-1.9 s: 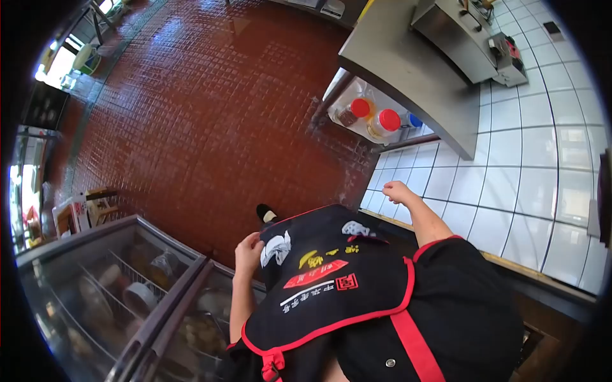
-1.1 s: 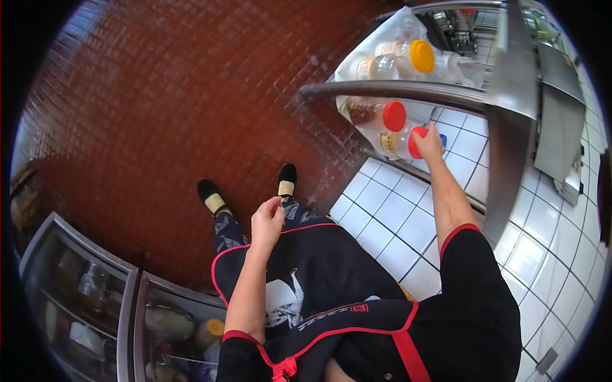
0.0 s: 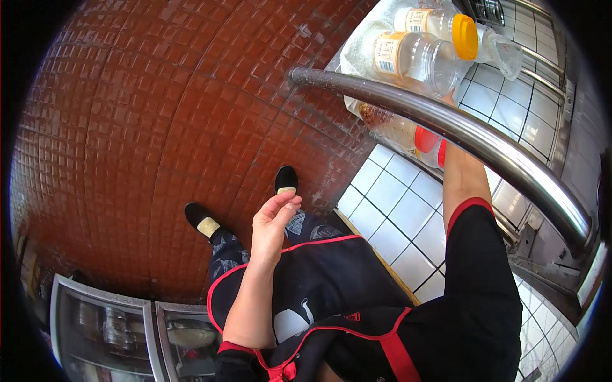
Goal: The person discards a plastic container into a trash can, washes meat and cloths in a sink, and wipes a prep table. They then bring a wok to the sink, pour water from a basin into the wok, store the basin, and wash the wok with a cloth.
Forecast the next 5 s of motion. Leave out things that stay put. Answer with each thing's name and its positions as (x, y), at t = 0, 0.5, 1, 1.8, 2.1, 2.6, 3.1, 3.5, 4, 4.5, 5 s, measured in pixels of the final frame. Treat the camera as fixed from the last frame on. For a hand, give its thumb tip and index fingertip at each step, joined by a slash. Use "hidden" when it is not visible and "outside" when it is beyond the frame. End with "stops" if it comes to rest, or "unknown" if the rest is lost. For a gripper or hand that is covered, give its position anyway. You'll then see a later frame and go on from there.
clear plastic clamshell container: hidden hidden hidden (374, 209) (187, 169) stops
yellow jar lid: hidden hidden hidden hidden hidden hidden hidden (407, 89) (442, 90) (470, 93) (445, 65)
left hand: (292, 204)/(294, 192) (307, 200)/(310, 190) (301, 200)/(304, 191) (281, 208)/(281, 196) (225, 216)/(207, 201) (247, 197)/(232, 181) (251, 188)/(245, 175) (250, 187)/(248, 174) (255, 183)/(253, 171) (262, 181)/(263, 170) (242, 190)/(247, 176)
right hand: (436, 92)/(441, 88) (459, 102)/(473, 94) (438, 91)/(444, 93) (403, 269)/(409, 261) (414, 222)/(416, 208) (420, 92)/(419, 90) (419, 94)/(412, 91) (416, 81)/(410, 84) (411, 84)/(412, 85) (476, 109)/(483, 107) (427, 90)/(449, 70)

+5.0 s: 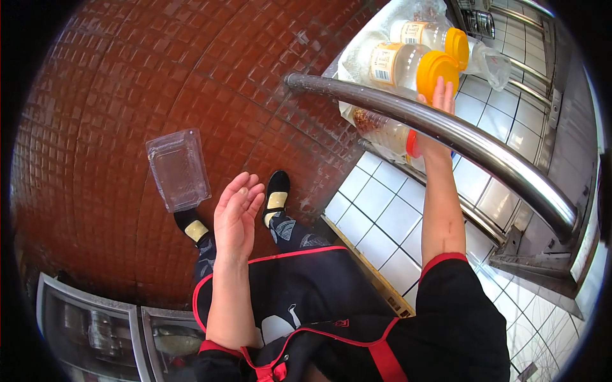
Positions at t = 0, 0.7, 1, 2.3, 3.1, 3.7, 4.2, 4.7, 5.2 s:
clear plastic clamshell container: (178, 169) (178, 169) (178, 169) (364, 248) hidden hidden hidden hidden hidden
left hand: (242, 188)/(246, 174) (199, 212)/(202, 195) (159, 243)/(151, 228) outside/(95, 362) unknown
right hand: (421, 98)/(442, 81) (399, 147)/(416, 132) (220, 197)/(236, 183) (399, 263)/(386, 264) unknown

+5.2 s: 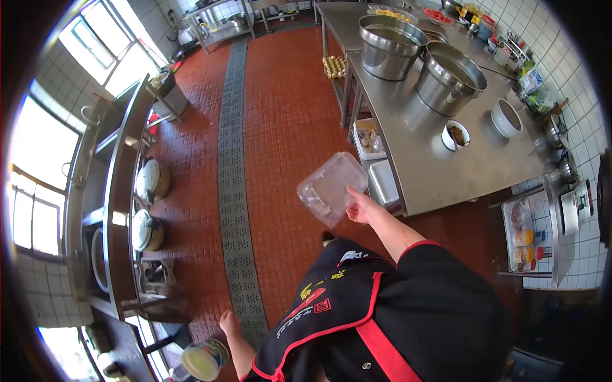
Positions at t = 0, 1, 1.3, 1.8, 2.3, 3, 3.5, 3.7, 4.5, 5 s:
clear plastic clamshell container: (332, 188) (246, 89) (241, 77) (197, 57) (159, 62) (157, 73) (156, 74) (155, 71) (153, 79) (150, 87)
left hand: (232, 312)/(233, 310) (185, 200)/(186, 202) (159, 122)/(159, 126) (158, 125)/(159, 130) (145, 108)/(146, 113) (167, 85)/(170, 88) (174, 74)/(177, 78) (185, 74)/(188, 78) (175, 64)/(177, 68) (168, 64)/(169, 67)
right hand: (349, 186)/(348, 201) (249, 81)/(253, 90) (242, 71)/(244, 79) (198, 51)/(201, 53) (158, 57)/(163, 57) (155, 73)/(159, 71) (158, 74)/(159, 72) (160, 70)/(160, 69) (153, 81)/(151, 80) (150, 88)/(144, 89)

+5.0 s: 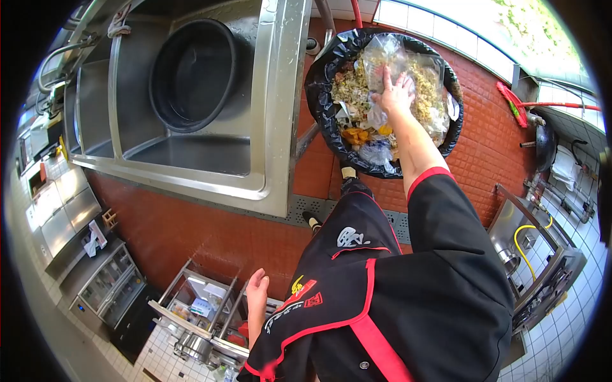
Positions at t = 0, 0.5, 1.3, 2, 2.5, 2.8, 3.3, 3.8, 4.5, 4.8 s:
clear plastic clamshell container: (404, 81) (415, 85) (415, 101) (377, 109) (377, 109) hidden hidden hidden hidden hidden
left hand: (267, 278)/(262, 270) (267, 284)/(262, 276) (263, 291)/(264, 285) (266, 298)/(267, 296) (263, 306)/(264, 305) (251, 306)/(252, 304) (230, 311)/(228, 309) (233, 302)/(232, 298) (157, 252)/(157, 254) (133, 236)/(133, 237)
right hand: (374, 95)/(387, 68) (393, 104)/(416, 83) (420, 133)/(440, 122) (343, 237)/(348, 229) (292, 256)/(294, 249) (222, 244)/(222, 236) (179, 206)/(178, 201) (149, 248)/(150, 241) (78, 173)/(81, 168) (73, 174)/(75, 169)

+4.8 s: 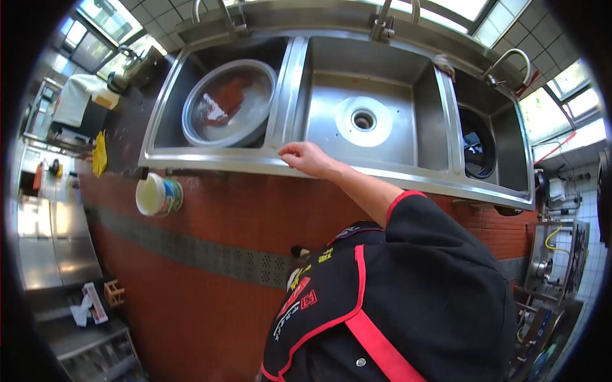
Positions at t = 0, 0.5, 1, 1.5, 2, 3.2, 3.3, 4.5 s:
white cloth with red stripes: (444, 66) (444, 66) (440, 62) (389, 84) (346, 79) (366, 110) (366, 108) (229, 123)
left hand: (284, 328)/(284, 330) (237, 290)/(238, 287) (251, 260)/(246, 261) (257, 136)/(230, 149) (259, 140)/(231, 148) (261, 138)/(231, 148) (260, 138)/(230, 149) (136, 164)/(142, 163)
right hand: (288, 156)/(285, 155) (397, 93)/(399, 90) (438, 68)/(444, 60) (391, 76)/(394, 78) (350, 79)/(343, 74) (372, 101)/(366, 98) (370, 97)/(364, 96) (225, 121)/(232, 114)

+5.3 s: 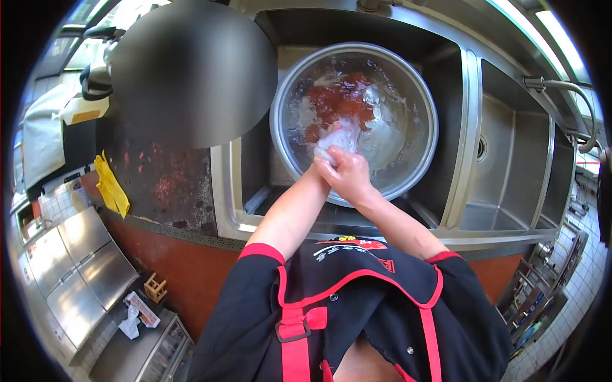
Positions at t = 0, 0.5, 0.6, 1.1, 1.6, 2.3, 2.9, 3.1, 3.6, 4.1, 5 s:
white cloth with red stripes: (338, 139) (344, 130) (354, 139) (368, 138) (364, 143) (331, 134) (327, 140) (351, 140) (339, 161) (343, 131) (375, 166)
left hand: (335, 124)/(354, 127) (324, 124)/(317, 125) (339, 126)/(338, 128) (352, 122)/(361, 124) (345, 125)/(353, 133) (348, 144)/(328, 138) (345, 132)/(351, 130) (334, 150)/(326, 136) (326, 134)/(341, 137) (330, 136)/(326, 142) (364, 165)/(387, 157)
right hand: (327, 154)/(331, 153) (370, 130)/(376, 127) (367, 123)/(370, 121) (384, 109)/(385, 114) (361, 138)/(359, 134) (355, 145)/(360, 132) (344, 136)/(344, 128) (377, 137)/(378, 129) (342, 156)/(339, 151) (358, 138)/(356, 136) (371, 129)/(361, 121)

